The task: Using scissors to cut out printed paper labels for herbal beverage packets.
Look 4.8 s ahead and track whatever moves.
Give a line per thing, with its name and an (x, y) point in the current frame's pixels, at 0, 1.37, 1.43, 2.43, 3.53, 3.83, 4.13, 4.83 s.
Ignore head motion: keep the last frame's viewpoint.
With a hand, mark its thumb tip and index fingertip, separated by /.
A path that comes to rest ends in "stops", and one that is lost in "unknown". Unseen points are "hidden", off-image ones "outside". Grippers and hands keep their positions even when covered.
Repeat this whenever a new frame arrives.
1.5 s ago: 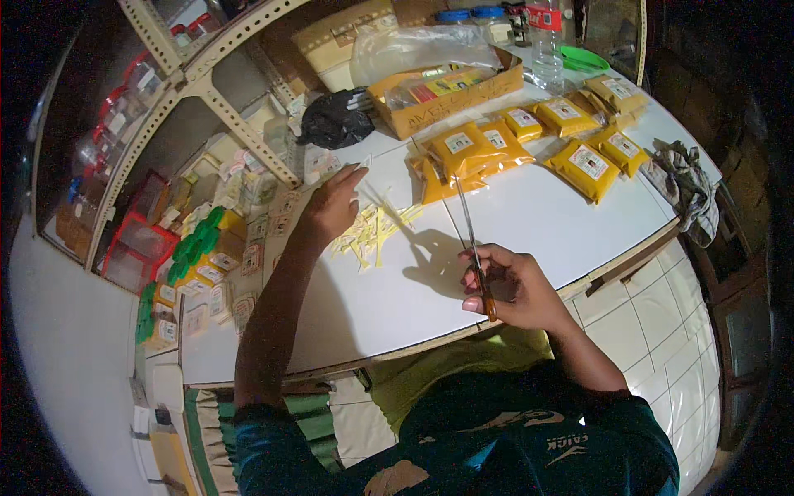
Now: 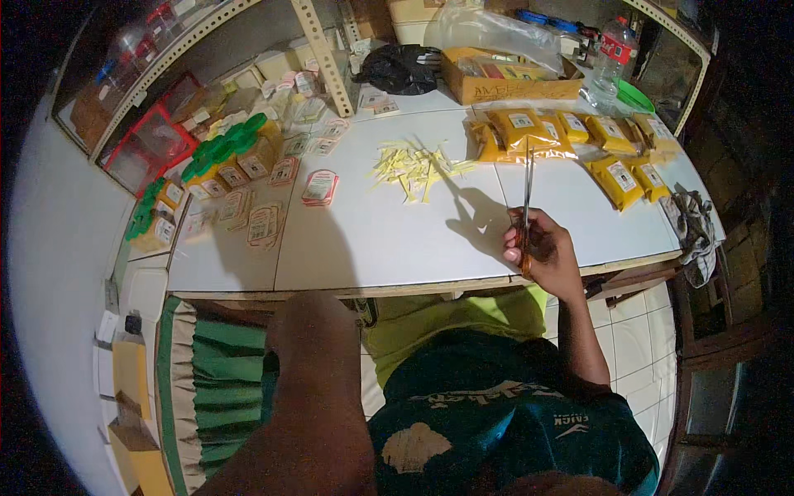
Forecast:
orange-handled scissors: (526, 216) (527, 215) (525, 216) (486, 294) (490, 298) stops
red-bordered white paper label: hidden hidden (382, 241) (426, 248) (431, 254) (431, 255) (433, 256) (438, 262)
right hand: (504, 253)/(510, 216) (505, 259)/(514, 214) (500, 259)/(510, 211) (477, 371)/(468, 306) (476, 376)/(468, 305) stops

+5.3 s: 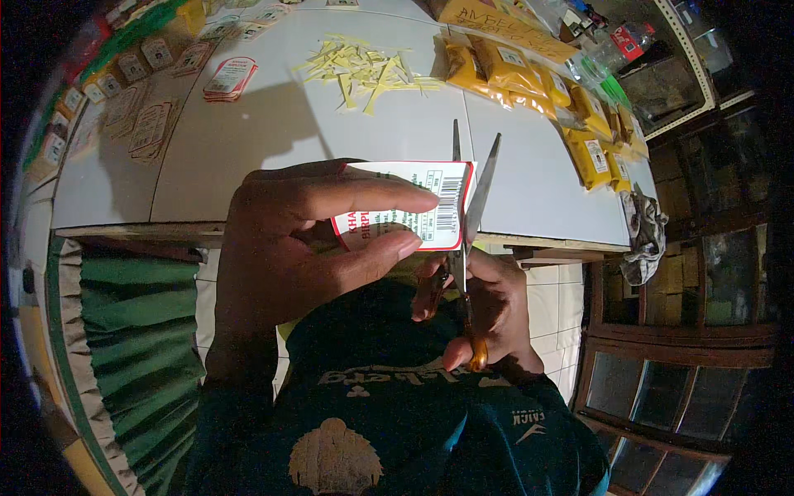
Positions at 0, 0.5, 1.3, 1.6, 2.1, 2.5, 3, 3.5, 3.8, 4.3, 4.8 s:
orange-handled scissors: (459, 264) (461, 264) (461, 260) (468, 262) (471, 260) (446, 192) (418, 116) (422, 120) (436, 111) (425, 124) (413, 112)
red-bordered white paper label: (402, 206) (405, 211) (404, 214) (411, 218) (412, 219) (382, 168) (280, 109) (218, 64) (229, 76) hidden hidden
left hand: (406, 254)/(408, 199) (413, 259)/(416, 204) (401, 248)/(421, 211) (407, 255)/(432, 216) (403, 257)/(428, 218) (386, 199)/(397, 163) (280, 124)/(260, 93) (223, 57)/(236, 40) (238, 61)/(248, 37) (247, 88)/(249, 73) (257, 81)/(256, 70)
right hand: (427, 370)/(424, 270) (428, 368)/(425, 268) (434, 372)/(424, 270) (451, 381)/(424, 258) (427, 362)/(428, 253) (415, 283)/(423, 221) (418, 134)/(399, 150) (422, 150)/(414, 141) (426, 152)/(425, 129) (410, 164)/(433, 161) (420, 159)/(431, 139)

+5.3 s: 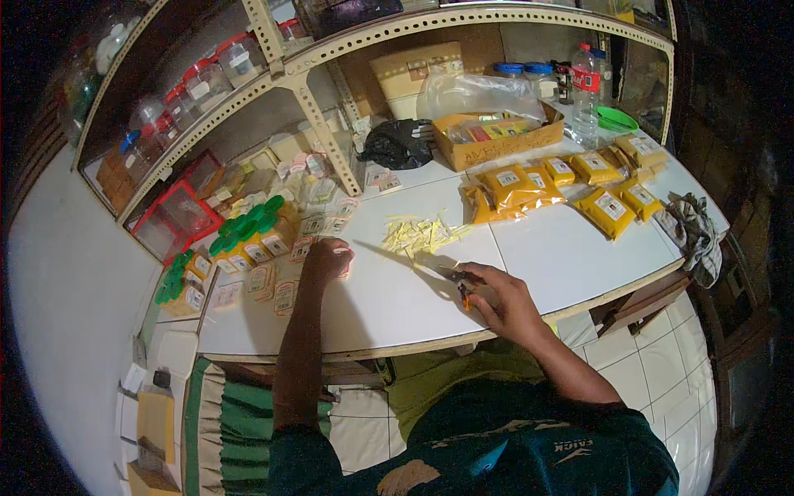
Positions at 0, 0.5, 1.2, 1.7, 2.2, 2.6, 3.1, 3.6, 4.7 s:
orange-handled scissors: (447, 273) (459, 263) (476, 259) (473, 260) (471, 261) (471, 260) (469, 263) (471, 261) (484, 316)
red-bordered white paper label: (285, 296) (285, 296) (285, 296) (280, 297) (274, 292) (274, 288) (275, 291) (276, 289) (425, 283)
left hand: (351, 256)/(345, 250) (313, 240)/(305, 232) (282, 300)/(272, 290) (276, 301)/(269, 289) (268, 294)/(264, 289) (272, 296)/(267, 290) (271, 296)/(268, 290) (272, 294)/(269, 287) (420, 314)/(413, 286)
right hand: (472, 299)/(467, 266) (473, 299)/(469, 265) (480, 297)/(475, 263) (479, 296)/(474, 265) (477, 295)/(473, 264) (476, 295)/(472, 264) (477, 299)/(470, 267) (479, 297)/(473, 265) (485, 378)/(472, 322)

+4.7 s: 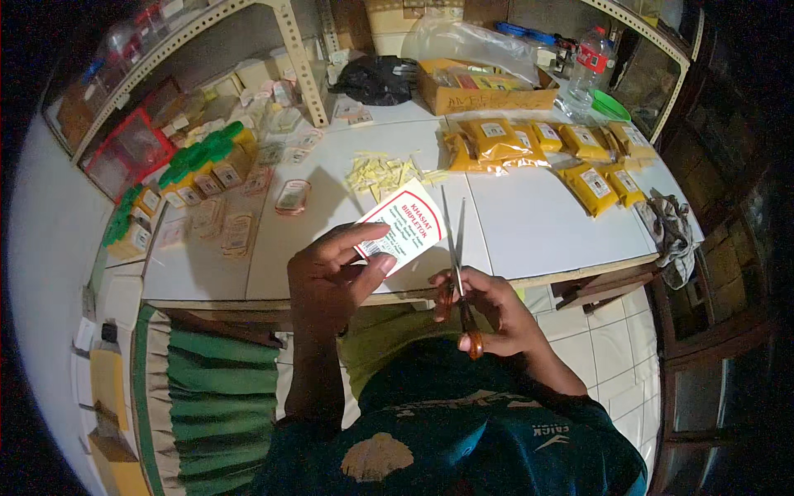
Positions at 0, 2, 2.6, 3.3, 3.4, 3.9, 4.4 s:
orange-handled scissors: (457, 273) (459, 287) (464, 289) stops
red-bordered white paper label: (399, 227) (409, 250) (411, 254) stops
left hand: (385, 262)/(381, 229) (393, 284)/(395, 249) (397, 290)/(399, 256) stops
right hand: (452, 342)/(442, 278) (449, 362)/(438, 295) (458, 365)/(442, 299) (461, 370)/(443, 302) (464, 374)/(442, 303) (460, 367)/(444, 303) (460, 366)/(444, 302)

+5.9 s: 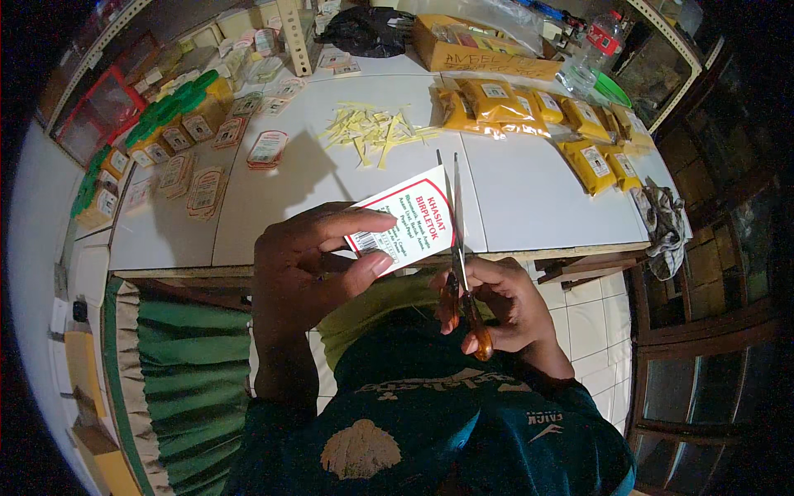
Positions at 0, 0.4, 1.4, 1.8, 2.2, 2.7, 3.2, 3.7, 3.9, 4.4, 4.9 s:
orange-handled scissors: (458, 263) (457, 267) (458, 274) (465, 272) (461, 271) (463, 270) (463, 273) (464, 279) stops
red-bordered white paper label: (399, 223) (396, 228) (394, 238) (402, 245) (399, 244) (401, 247) (402, 255) (404, 263) (404, 264) (405, 271) (406, 271)
left hand: (377, 263)/(384, 222) (372, 266)/(380, 225) (368, 273)/(378, 235) (372, 279)/(384, 240) (373, 277)/(385, 239) (374, 282)/(385, 243) (373, 288)/(390, 251) (376, 296)/(389, 257) (377, 298)/(390, 260) stops
right hand: (454, 353)/(437, 281) (458, 353)/(436, 286) (464, 350)/(442, 296) (469, 355)/(445, 294) (466, 355)/(448, 291) (468, 356)/(449, 293) (470, 357)/(452, 296) (473, 360)/(453, 301) (473, 360)/(452, 300) (473, 360)/(457, 306) (476, 361)/(457, 299)

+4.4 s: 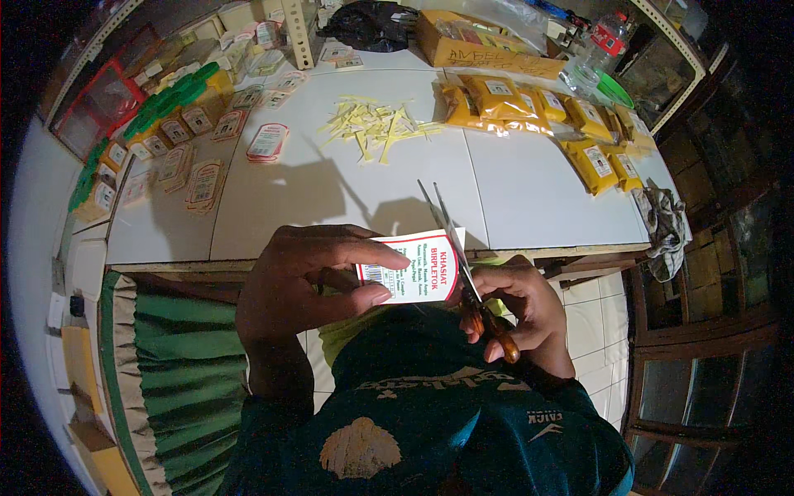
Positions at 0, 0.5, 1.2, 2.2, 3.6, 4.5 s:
orange-handled scissors: (466, 279) (465, 277) (459, 252) (483, 168) stops
red-bordered white paper label: (408, 267) (409, 267) (401, 244) (435, 288) (377, 222) (378, 155)
left hand: (380, 300)/(396, 263) (377, 296)/(395, 261) (372, 268)/(389, 238) (398, 309)/(430, 296) (361, 277)/(372, 231) (366, 207)/(374, 163)
right hand: (474, 358)/(459, 303) (477, 359)/(458, 296) (472, 329)/(458, 281) (470, 207)/(466, 181) (462, 217)/(461, 187) (462, 214)/(459, 189)

